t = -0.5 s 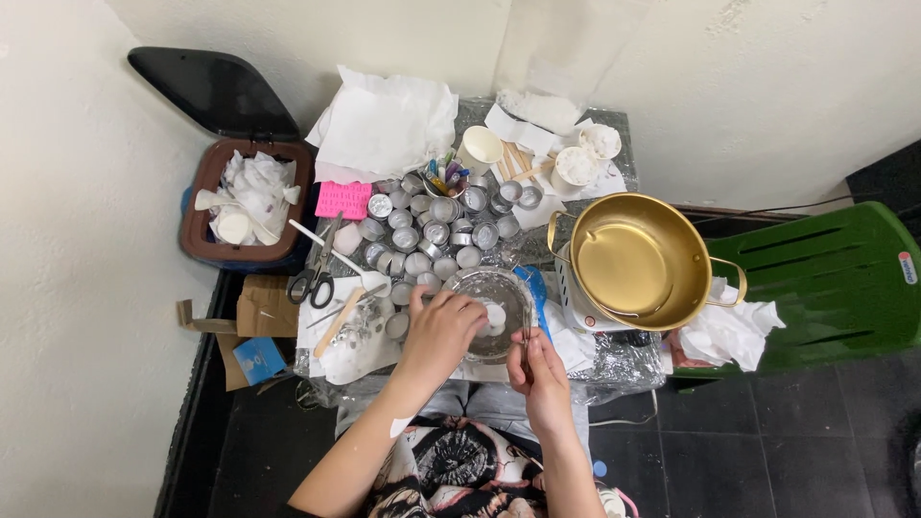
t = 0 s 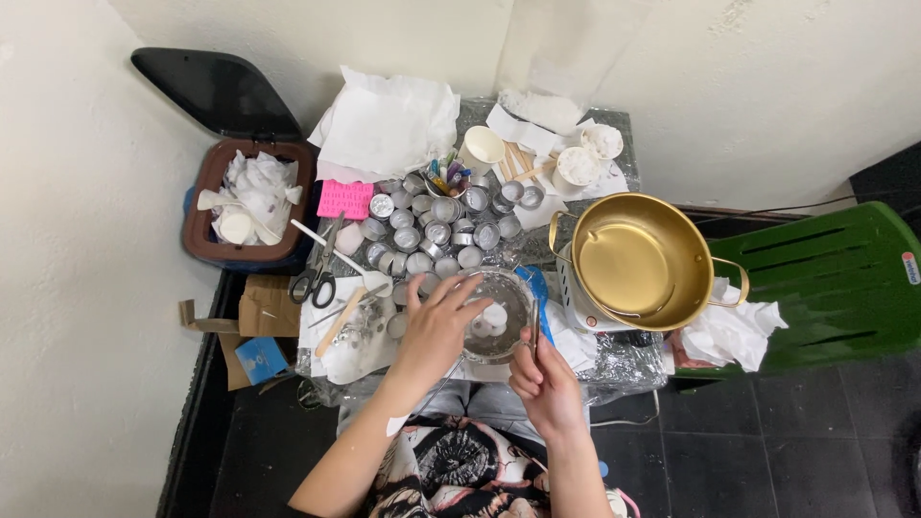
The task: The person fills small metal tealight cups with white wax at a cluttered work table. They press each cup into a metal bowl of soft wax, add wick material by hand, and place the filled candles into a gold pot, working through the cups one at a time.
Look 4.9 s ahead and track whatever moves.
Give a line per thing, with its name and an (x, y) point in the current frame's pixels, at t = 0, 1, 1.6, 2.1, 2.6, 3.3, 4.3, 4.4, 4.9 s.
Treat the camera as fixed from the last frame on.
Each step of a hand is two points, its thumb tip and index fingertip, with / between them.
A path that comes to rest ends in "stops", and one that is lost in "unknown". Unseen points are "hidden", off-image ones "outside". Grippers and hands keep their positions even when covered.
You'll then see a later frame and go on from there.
metal tweezers: (534, 328) (519, 335) (566, 342) (559, 349) stops
small metal tealight cup: (396, 327) (396, 327) (396, 327) (396, 327) (402, 322) (528, 345) (631, 278) stops
left hand: (465, 320)/(485, 301) (511, 347)/(504, 339) (457, 334)/(481, 318) (412, 337)/(404, 315) (415, 334)/(404, 308) (488, 390)/(478, 340) (482, 329)/(463, 332) (476, 333)/(469, 299) (428, 318)/(423, 306)
right hand: (546, 338)/(524, 338) (525, 345)/(511, 315) (582, 361)/(582, 342) (578, 370)/(581, 350) (562, 372)/(562, 355) (543, 349)/(544, 340) (599, 302)/(605, 297) (570, 336)/(574, 327) (564, 370)/(568, 363)

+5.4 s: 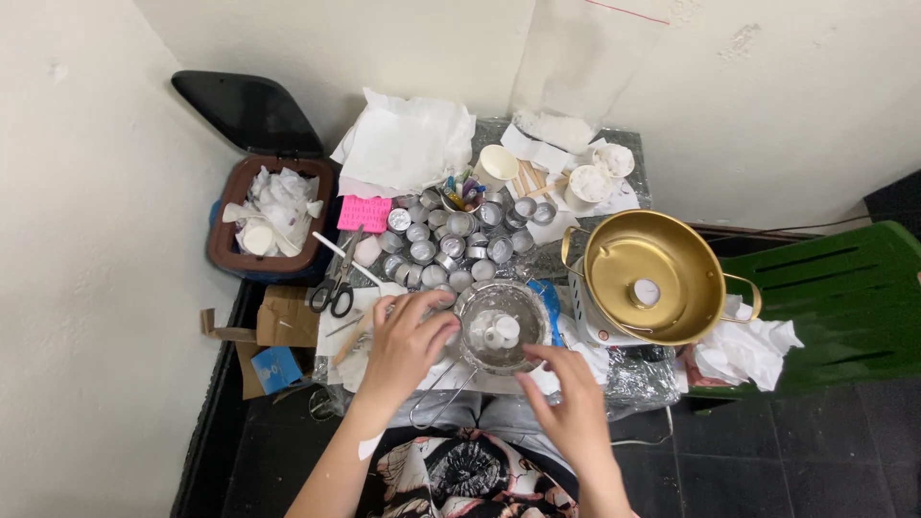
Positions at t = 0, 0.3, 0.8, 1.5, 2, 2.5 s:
small metal tealight cup: (445, 325) (495, 346) (642, 257) (614, 259) stops
small metal tealight cup: (427, 350) (427, 350) (427, 350) (431, 328) (460, 327) (608, 274)
left hand: (456, 331)/(450, 323) (497, 361)/(494, 334) (437, 378)/(430, 330) (437, 348)/(422, 304) (463, 347)/(454, 299) (418, 357)/(423, 345)
right hand: (518, 376)/(527, 348) (495, 373)/(502, 328) (636, 271)/(642, 239) (603, 274)/(616, 249) (469, 325)/(470, 314) (617, 277)/(624, 272)

